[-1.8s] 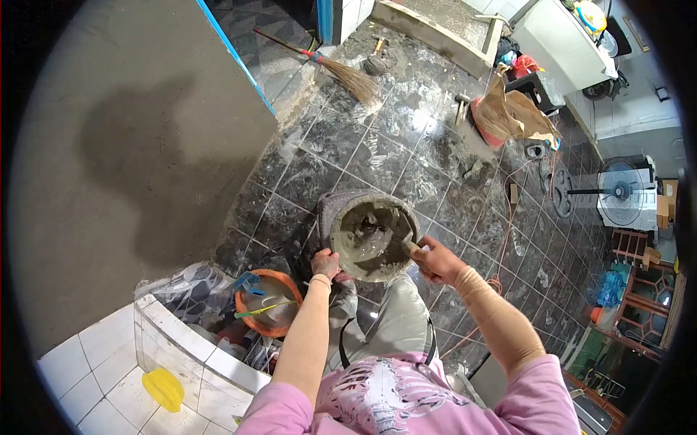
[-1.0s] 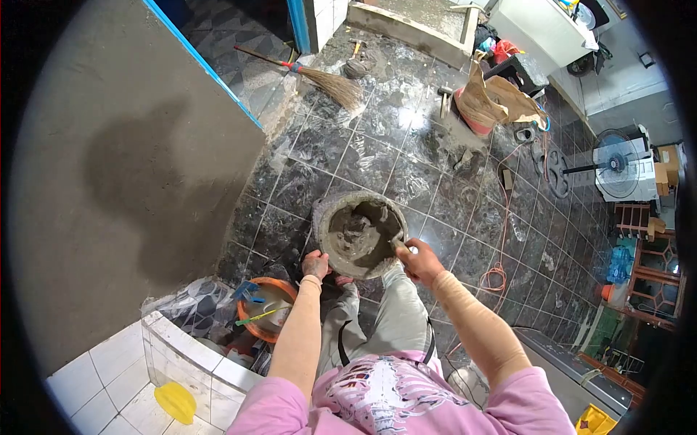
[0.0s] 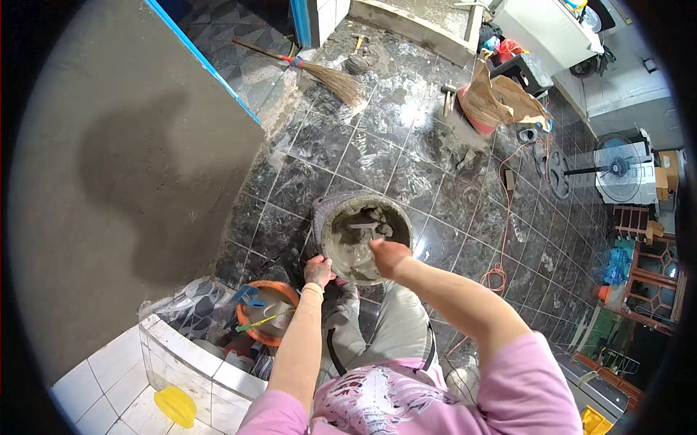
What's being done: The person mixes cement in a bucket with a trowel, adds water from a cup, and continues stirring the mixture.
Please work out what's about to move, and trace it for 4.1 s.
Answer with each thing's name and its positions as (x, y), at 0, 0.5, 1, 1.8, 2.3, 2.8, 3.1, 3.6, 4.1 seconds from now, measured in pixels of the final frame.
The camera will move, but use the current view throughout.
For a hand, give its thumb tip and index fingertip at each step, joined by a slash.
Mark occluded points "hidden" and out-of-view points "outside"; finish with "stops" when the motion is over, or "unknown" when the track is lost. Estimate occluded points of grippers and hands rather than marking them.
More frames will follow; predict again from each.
wooden-handled trowel: (370, 234) (375, 253) (368, 236) (361, 234) (370, 252) (366, 241) (368, 251) (372, 249) (381, 271)
right hand: (381, 259)/(378, 244) (380, 277)/(383, 263) (379, 254)/(378, 245) (373, 252)/(369, 244) (372, 273)/(375, 268) (373, 266)/(369, 249) (383, 283)/(382, 270) (383, 271)/(376, 257) (400, 296)/(395, 280)

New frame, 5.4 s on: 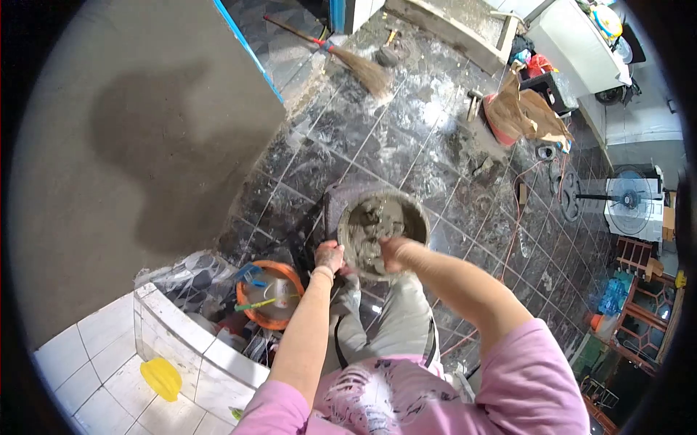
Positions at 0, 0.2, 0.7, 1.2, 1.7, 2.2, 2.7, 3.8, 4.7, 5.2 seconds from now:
wooden-handled trowel: (382, 233) (378, 250) (399, 252) (391, 245) (397, 256) (394, 250) (394, 253) (393, 246) (414, 256) (392, 257)
right hand: (394, 265)/(391, 253) (387, 265)/(389, 264) (423, 265)/(423, 259) (408, 259)/(407, 256) (417, 269)/(415, 263) (419, 261)/(414, 254) (416, 273)/(412, 259) (399, 276)/(401, 255) (449, 280)/(426, 256) (411, 267)/(413, 259)

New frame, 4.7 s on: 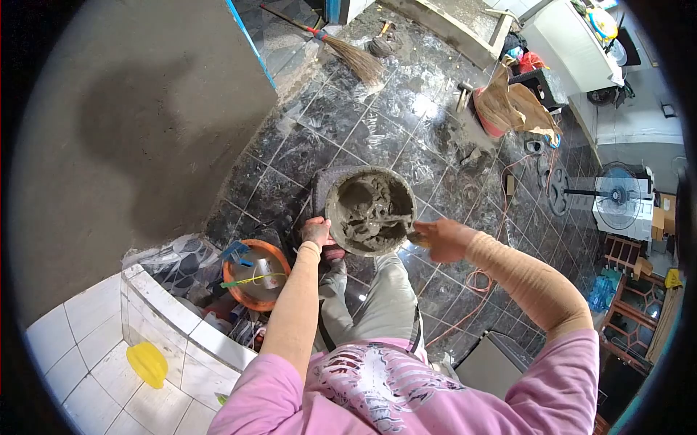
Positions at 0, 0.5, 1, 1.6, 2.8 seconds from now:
wooden-handled trowel: (401, 226) (379, 231) (371, 220) (386, 222) (367, 212)
right hand: (436, 250)/(412, 227) (398, 240)/(400, 233) (396, 236)/(387, 224) (413, 255)/(402, 238) (369, 227)/(372, 220)

